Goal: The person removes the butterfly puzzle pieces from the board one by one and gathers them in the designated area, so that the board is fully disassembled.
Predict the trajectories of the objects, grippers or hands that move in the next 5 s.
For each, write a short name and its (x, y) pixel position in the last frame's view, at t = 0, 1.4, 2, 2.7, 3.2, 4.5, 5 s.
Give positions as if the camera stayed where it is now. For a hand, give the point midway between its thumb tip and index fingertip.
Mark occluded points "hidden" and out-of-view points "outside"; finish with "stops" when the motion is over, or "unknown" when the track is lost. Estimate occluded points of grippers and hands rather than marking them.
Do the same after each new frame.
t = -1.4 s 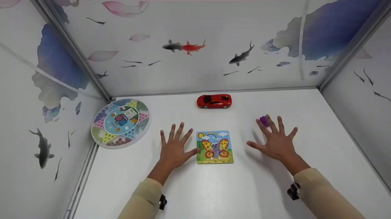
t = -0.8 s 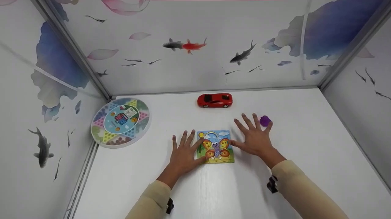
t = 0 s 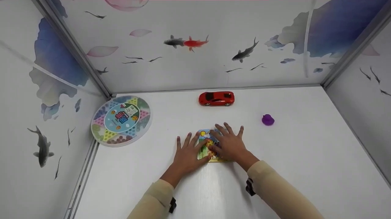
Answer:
puzzle piece with yellow sun: (205, 135) (205, 135) (204, 136) (203, 137) (204, 137) (246, 134) (246, 134)
right hand: (213, 139) (207, 139) (206, 137) (205, 139) (205, 137) (247, 138) (247, 138)

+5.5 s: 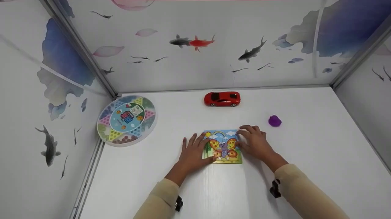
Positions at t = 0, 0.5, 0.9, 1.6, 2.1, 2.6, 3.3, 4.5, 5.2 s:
puzzle piece with rainbow: (222, 135) (222, 135) (222, 135) (219, 135) (219, 136) (220, 136) (219, 136) (241, 134) (265, 136)
right hand: (238, 139) (224, 139) (222, 139) (221, 137) (222, 137) (221, 137) (221, 137) (245, 136) (269, 138)

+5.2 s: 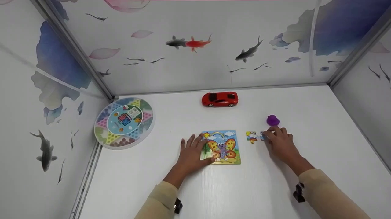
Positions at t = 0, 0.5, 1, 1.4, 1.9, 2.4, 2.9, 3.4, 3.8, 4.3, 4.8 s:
right hand: (267, 138) (263, 138) (263, 138) (257, 138) (237, 139) (230, 138) (229, 138) (228, 136) (229, 138) stops

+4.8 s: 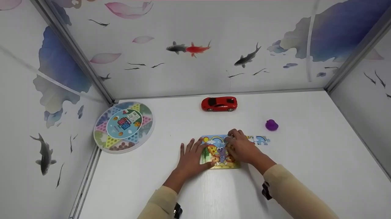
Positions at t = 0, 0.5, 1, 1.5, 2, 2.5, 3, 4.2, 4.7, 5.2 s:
puzzle piece with cloud and wing tip: (227, 141) (231, 141) (247, 141) (268, 140) (274, 140) stops
right hand: (227, 145) (231, 144) (248, 142) (268, 142) (275, 143) (275, 144) (271, 141) (212, 152) stops

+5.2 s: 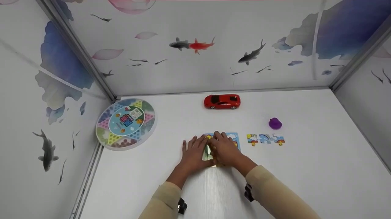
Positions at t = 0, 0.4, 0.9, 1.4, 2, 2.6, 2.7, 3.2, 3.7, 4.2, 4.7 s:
puzzle piece with green tree and wing: (210, 148) (210, 149) (209, 148) (209, 148) (224, 147) (245, 149) (247, 150) (255, 151) stops
right hand: (212, 148) (211, 149) (210, 151) (212, 151) (225, 149) (244, 151) (247, 151) (254, 153) stops

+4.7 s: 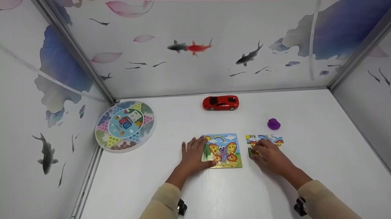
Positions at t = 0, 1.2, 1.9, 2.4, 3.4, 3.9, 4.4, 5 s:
right hand: (253, 155) (226, 152) (220, 150) (219, 150) (220, 150) (221, 151) (221, 153) (229, 153)

